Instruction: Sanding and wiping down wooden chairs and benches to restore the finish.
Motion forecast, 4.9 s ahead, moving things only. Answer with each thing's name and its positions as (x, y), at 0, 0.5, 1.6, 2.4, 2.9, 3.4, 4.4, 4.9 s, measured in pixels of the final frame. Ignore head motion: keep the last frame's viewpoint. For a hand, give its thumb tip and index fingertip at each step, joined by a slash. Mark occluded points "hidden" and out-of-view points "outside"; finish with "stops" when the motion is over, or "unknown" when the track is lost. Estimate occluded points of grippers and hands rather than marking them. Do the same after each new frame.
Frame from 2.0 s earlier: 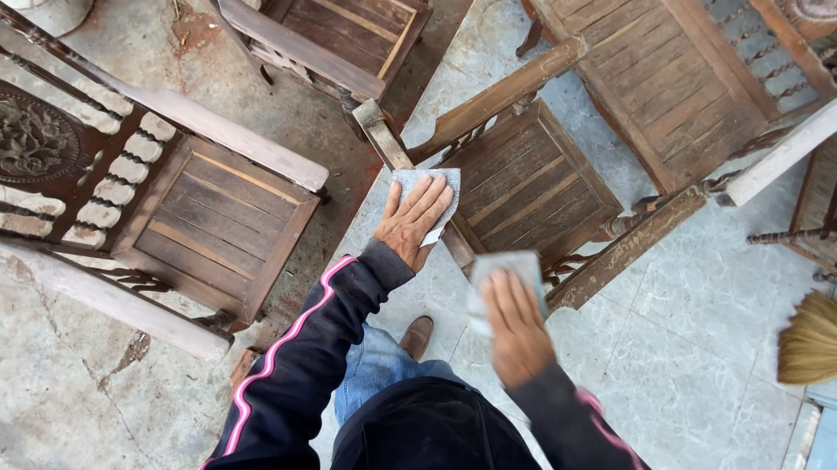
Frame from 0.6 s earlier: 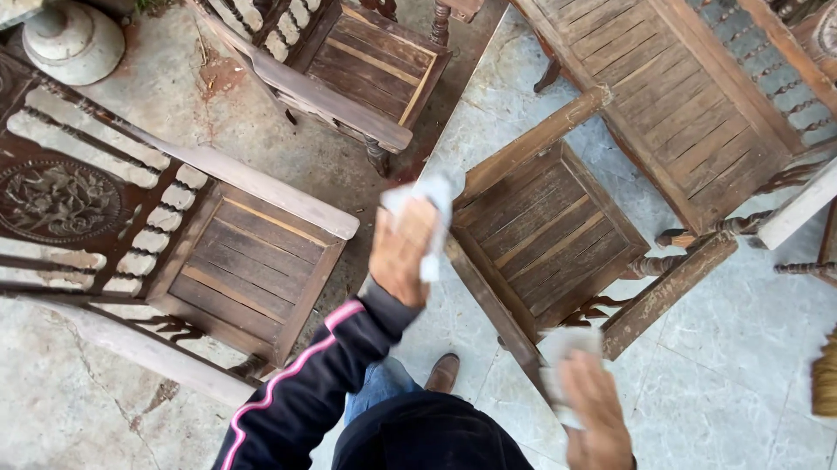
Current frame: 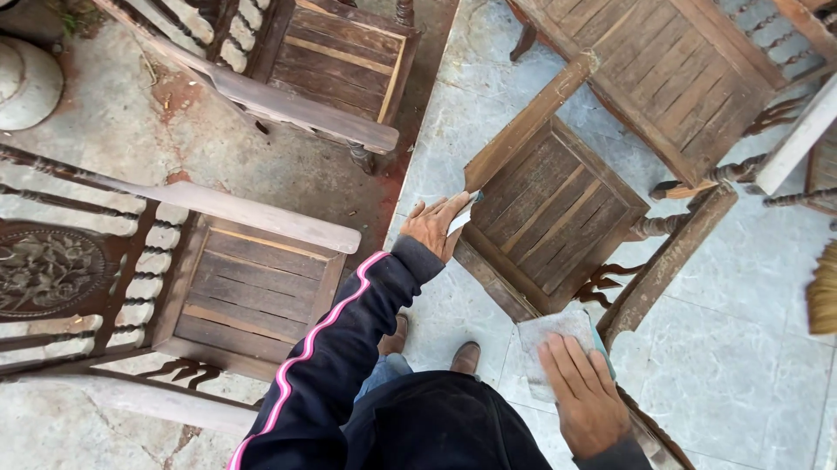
folded grey sandpaper sheet: (462, 213) (465, 212) (473, 207) (460, 249) (496, 224) (476, 244) (511, 245) (478, 262)
folded grey sandpaper sheet with teal edge: (562, 346) (570, 348) (550, 301) (613, 354) (624, 351) (611, 356) (629, 345) (621, 344)
left hand: (462, 225)/(466, 196) (465, 225)/(467, 194) (468, 223)/(473, 191) (450, 269)/(482, 249) (485, 241)/(508, 232) (459, 271)/(489, 261) (496, 258)/(502, 242) (472, 269)/(477, 260)
right hand: (561, 377)/(540, 340) (567, 372)/(549, 338) (557, 338)/(539, 304) (604, 386)/(617, 349) (616, 381)/(631, 350) (612, 387)/(621, 355) (627, 369)/(643, 347) (615, 375)/(635, 351)

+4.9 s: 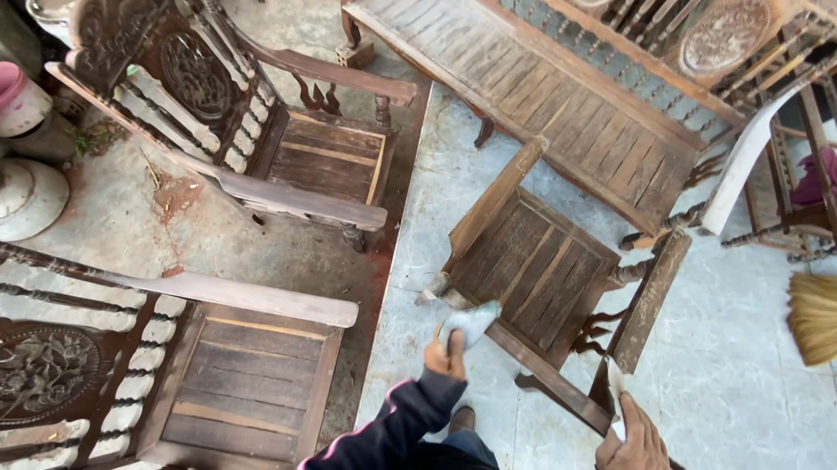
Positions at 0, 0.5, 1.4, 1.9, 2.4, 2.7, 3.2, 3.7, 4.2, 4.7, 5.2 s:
folded grey sandpaper sheet: (469, 324) (510, 289) (489, 308) (505, 292) (452, 317) (486, 305) (434, 285) (497, 279) (485, 308) (489, 311) (492, 289)
left hand: (464, 330)/(468, 322) (490, 303)/(487, 296) (468, 312)/(468, 301) (488, 308)/(485, 298) (440, 317)/(444, 307) (464, 315)/(461, 308) (439, 314)/(443, 300) (474, 302)/(479, 281) (469, 319)/(474, 300) (466, 323)/(470, 310) (476, 306)/(478, 297)

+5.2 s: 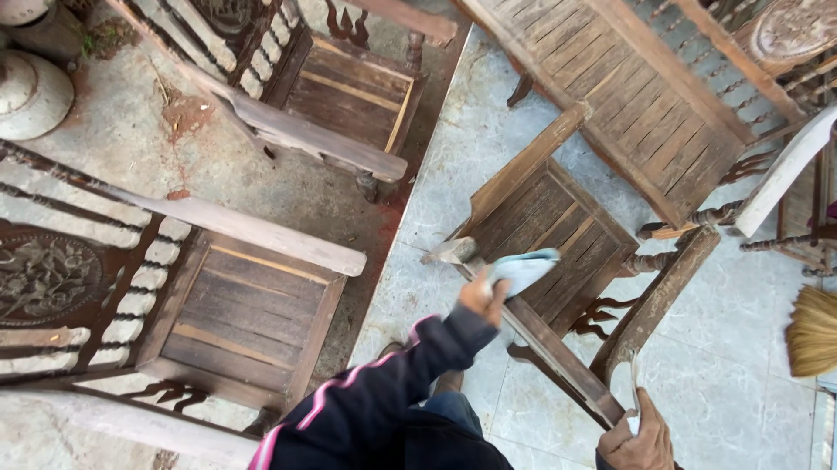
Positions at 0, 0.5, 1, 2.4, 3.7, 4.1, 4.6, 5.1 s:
folded grey sandpaper sheet: (521, 272) (497, 286) (503, 232) (500, 239) (513, 234) (536, 291) stops
folded grey sandpaper sheet with teal edge: (626, 389) (628, 384) (543, 301) (530, 283) (574, 355) (648, 409) (605, 357) (627, 383)
left hand: (501, 287)/(504, 278) (481, 293)/(478, 276) (482, 241)/(495, 219) (477, 245)/(490, 223) (489, 257)/(511, 231) (528, 316)/(549, 288) (518, 321)/(549, 294) (520, 321)/(549, 294)
right hand: (632, 412)/(646, 393) (635, 408)/(646, 388) (525, 334)/(529, 299) (508, 314)/(510, 282) (559, 384)/(552, 355) (640, 435)/(629, 402) (609, 401)/(589, 364) (620, 416)/(600, 378)

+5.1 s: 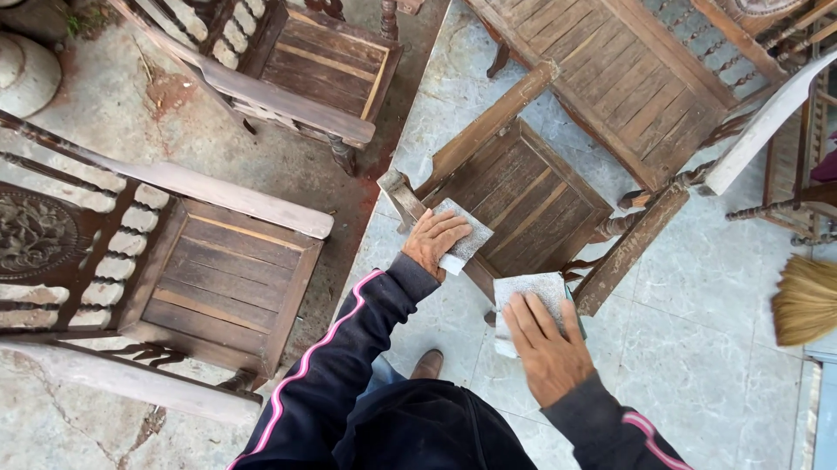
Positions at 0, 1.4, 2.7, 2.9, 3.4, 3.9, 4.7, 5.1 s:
folded grey sandpaper sheet: (459, 234) (459, 232) (461, 229) (460, 227) (460, 230) (489, 281) (505, 272) (488, 258)
folded grey sandpaper sheet with teal edge: (532, 307) (577, 342) (597, 371) (548, 330) (532, 322) (594, 365) stops
left hand: (444, 258)/(469, 229) (446, 256)/(466, 226) (460, 248)/(469, 220) (458, 248)/(470, 220) (455, 250)/(469, 221) (460, 310)/(496, 280) (489, 303)/(508, 271) (471, 289)/(495, 257)
right hand: (525, 339)/(507, 303) (557, 373)/(554, 343) (560, 379)/(572, 357) (529, 351)/(542, 328) (513, 347)/(521, 318) (572, 401)/(576, 361) stops

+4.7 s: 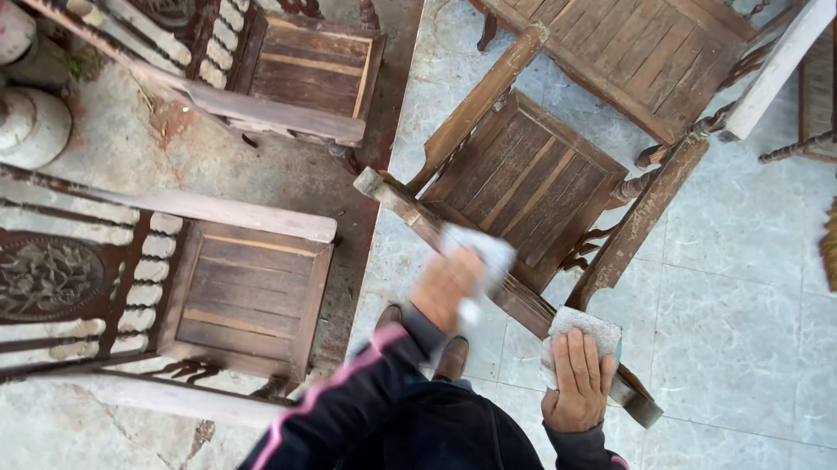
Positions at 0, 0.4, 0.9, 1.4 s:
folded grey sandpaper sheet: (476, 261) (462, 248) (445, 244) (420, 203)
folded grey sandpaper sheet with teal edge: (582, 343) (581, 341) (584, 343) (524, 308)
left hand: (466, 294)/(477, 260) (450, 282)/(468, 247) (447, 288)/(463, 253) (428, 226)/(428, 197)
right hand: (563, 380)/(562, 342) (564, 381)/(562, 341) (566, 380)/(564, 339) (517, 345)/(503, 303)

